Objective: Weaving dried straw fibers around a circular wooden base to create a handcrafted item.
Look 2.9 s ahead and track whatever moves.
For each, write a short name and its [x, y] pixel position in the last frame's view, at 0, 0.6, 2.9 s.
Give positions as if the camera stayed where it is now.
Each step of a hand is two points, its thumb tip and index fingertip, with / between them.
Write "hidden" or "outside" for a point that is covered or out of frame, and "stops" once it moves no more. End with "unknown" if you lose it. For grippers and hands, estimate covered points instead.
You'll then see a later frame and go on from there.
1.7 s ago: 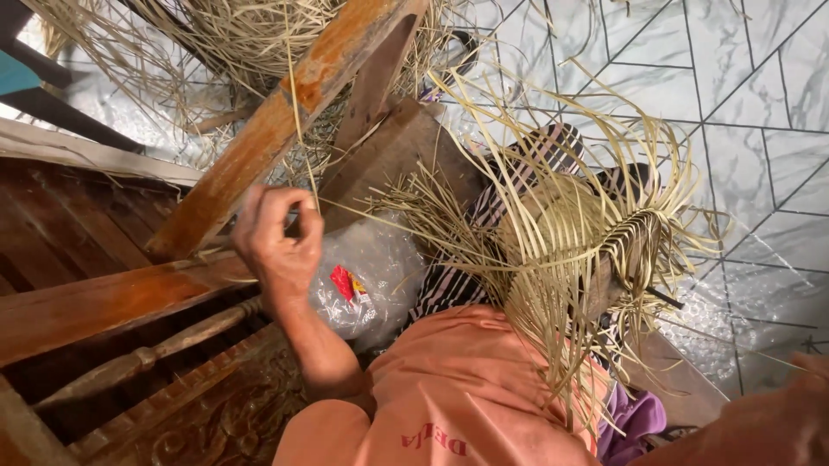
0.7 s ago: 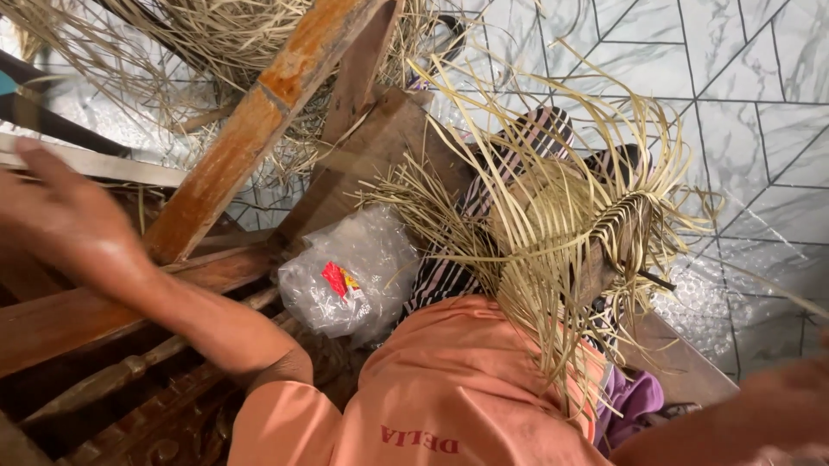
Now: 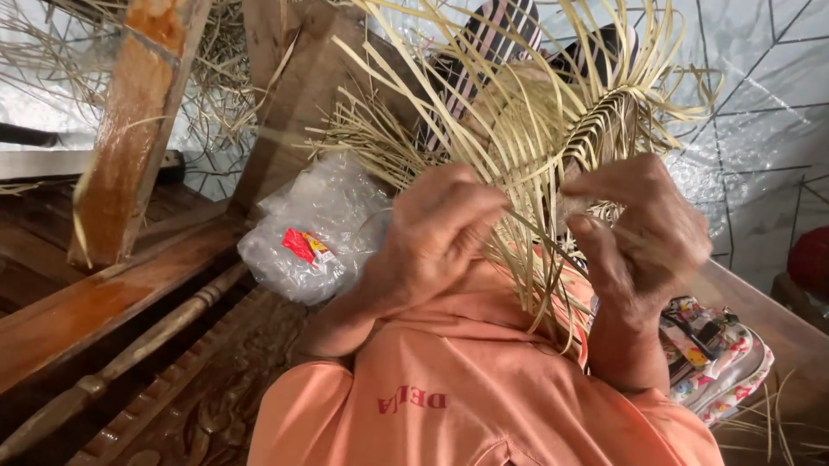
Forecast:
partly woven straw piece on round wooden base: [544, 136] [540, 151] [526, 144]
long thin straw strip: [82, 179] [202, 209] [202, 209]
left hand: [498, 204]/[499, 211] [462, 198]/[465, 200] [424, 209]/[426, 202]
right hand: [567, 206]/[572, 197] [534, 293]/[554, 288] [779, 331]/[814, 325]

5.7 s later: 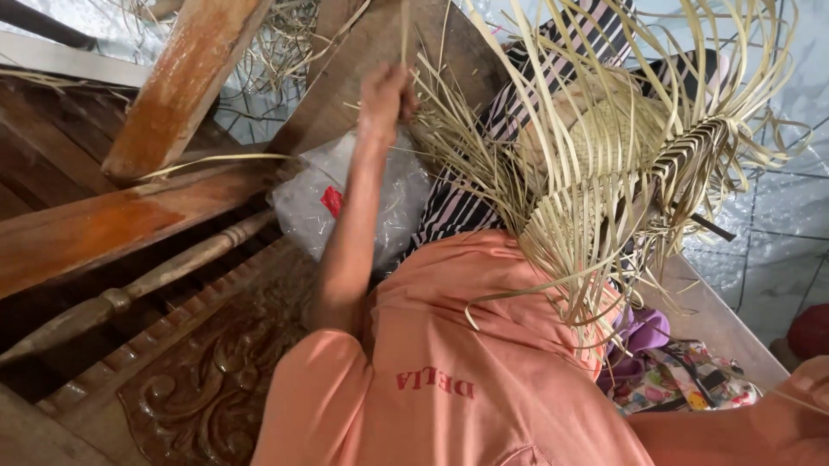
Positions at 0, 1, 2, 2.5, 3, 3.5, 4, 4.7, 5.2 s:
long thin straw strip: hidden hidden [674, 345] [632, 229] [668, 301] hidden hidden hidden hidden
left hand: [402, 69]/[408, 75] [409, 144]/[393, 105] [614, 302]/[641, 292] [431, 219]/[434, 222] [559, 201]/[534, 185] [559, 174]/[564, 163] [552, 149]/[526, 174] [574, 158]/[538, 189] [553, 188]/[541, 161]
right hand: [827, 430]/[812, 428] [826, 404]/[803, 388] [706, 367]/[716, 356] outside [663, 220]/[669, 224] [574, 246]/[628, 213] [589, 151]/[584, 155] [584, 276]/[565, 255] [722, 366]/[717, 348]

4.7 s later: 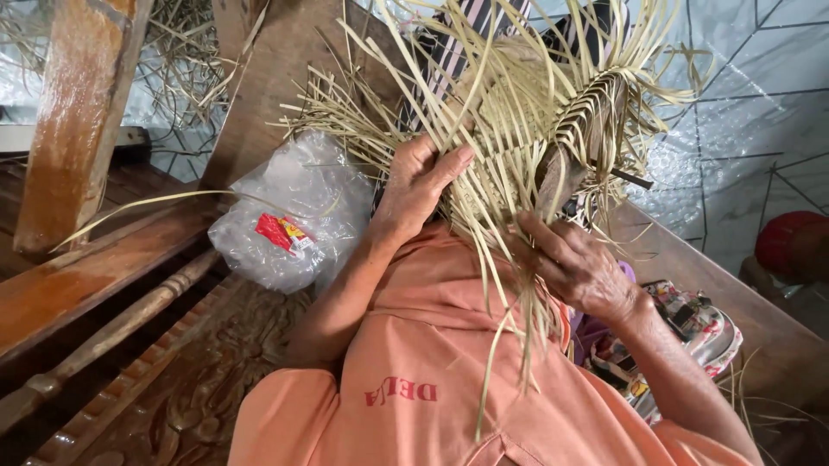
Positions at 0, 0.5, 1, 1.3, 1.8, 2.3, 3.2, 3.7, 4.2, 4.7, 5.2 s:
thin straw strip: hidden hidden hidden hidden hidden hidden [360, 281] [296, 183] [258, 125] [232, 86] hidden
left hand: [484, 143]/[458, 180] [468, 177]/[456, 150] [503, 263]/[489, 265] [462, 251]/[438, 241] [245, 140]/[241, 154] [530, 244]/[519, 247] [463, 350]/[478, 343] [432, 178]/[410, 188] unknown
right hand: [531, 254]/[509, 237] [693, 311]/[687, 293] [568, 272]/[581, 237] [582, 240]/[572, 262] [729, 231]/[735, 231] [550, 237]/[558, 247] [564, 192]/[571, 183] [577, 194]/[574, 194] [581, 200]/[580, 194] [582, 201]/[582, 186] [575, 202]/[580, 193]

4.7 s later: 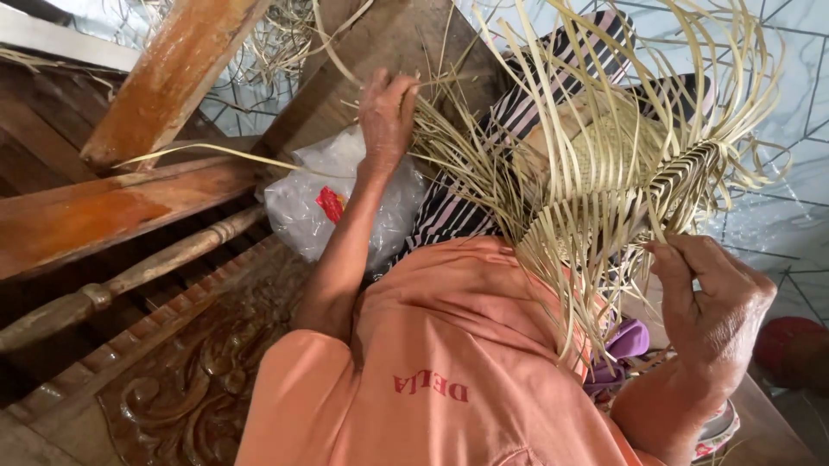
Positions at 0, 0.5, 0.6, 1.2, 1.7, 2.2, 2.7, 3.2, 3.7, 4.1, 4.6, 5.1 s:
partly woven straw piece on round wooden base: [598, 181] [598, 181] [598, 181] [598, 181] [598, 181] [616, 169] [607, 172] [605, 168] stops
thin straw strip: hidden hidden hidden hidden hidden [586, 195] [554, 199] [556, 195] [547, 190] [553, 187] stops
left hand: [415, 82]/[416, 82] [415, 98]/[420, 97] [429, 99]/[427, 106] [415, 96]/[427, 103] [435, 97]/[427, 127] [569, 211]/[535, 220] [546, 179]/[527, 193] [544, 202]/[528, 208] [538, 198]/[525, 198] [542, 201]/[536, 187] [553, 202]/[535, 199] [547, 200]/[537, 205]
right hand: [659, 248]/[663, 234] [652, 248]/[659, 240] [651, 247]/[660, 244] [657, 251]/[667, 238] [673, 268]/[676, 255] [549, 275]/[539, 255] [497, 254]/[489, 227] [478, 235]/[476, 236] [574, 233]/[596, 216] [645, 173]/[639, 165] [693, 136]/[709, 150] [724, 218]/[727, 203]

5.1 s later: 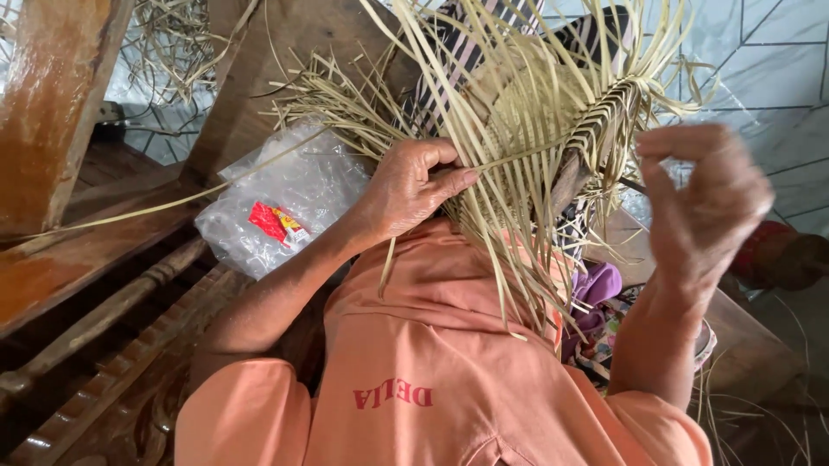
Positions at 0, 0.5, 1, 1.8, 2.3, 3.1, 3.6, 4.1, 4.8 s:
right hand: [652, 166]/[650, 151] [487, 261]/[498, 249] [551, 251]/[550, 248] [468, 193]/[470, 191] [477, 231]/[459, 219] [482, 177]/[494, 137] [480, 198]/[491, 192] [482, 198]/[489, 187] [485, 204]/[493, 195]

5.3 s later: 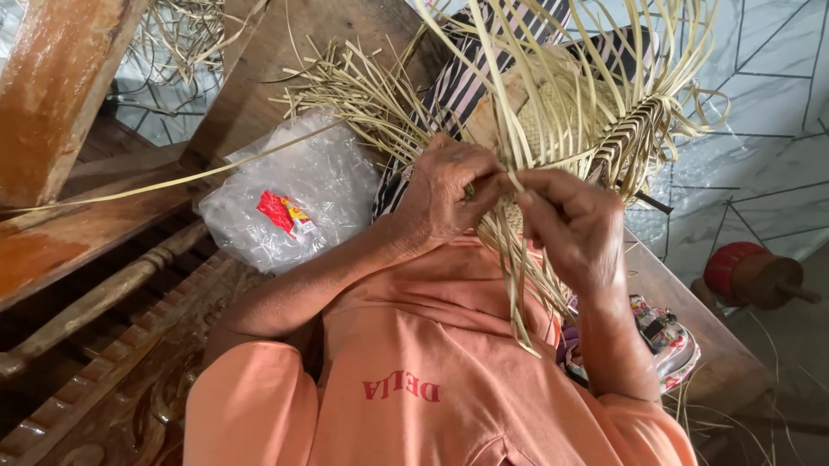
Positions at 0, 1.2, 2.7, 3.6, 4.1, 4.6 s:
left hand: [505, 173]/[498, 191] [509, 178]/[496, 169] [501, 169]/[490, 178] [510, 177]/[509, 168] [500, 174]/[506, 173] [495, 165]/[502, 179]
right hand: [524, 191]/[514, 183] [498, 183]/[503, 181] [511, 217]/[504, 214] [495, 149]/[497, 140] [529, 169]/[527, 149] [522, 171]/[523, 160]

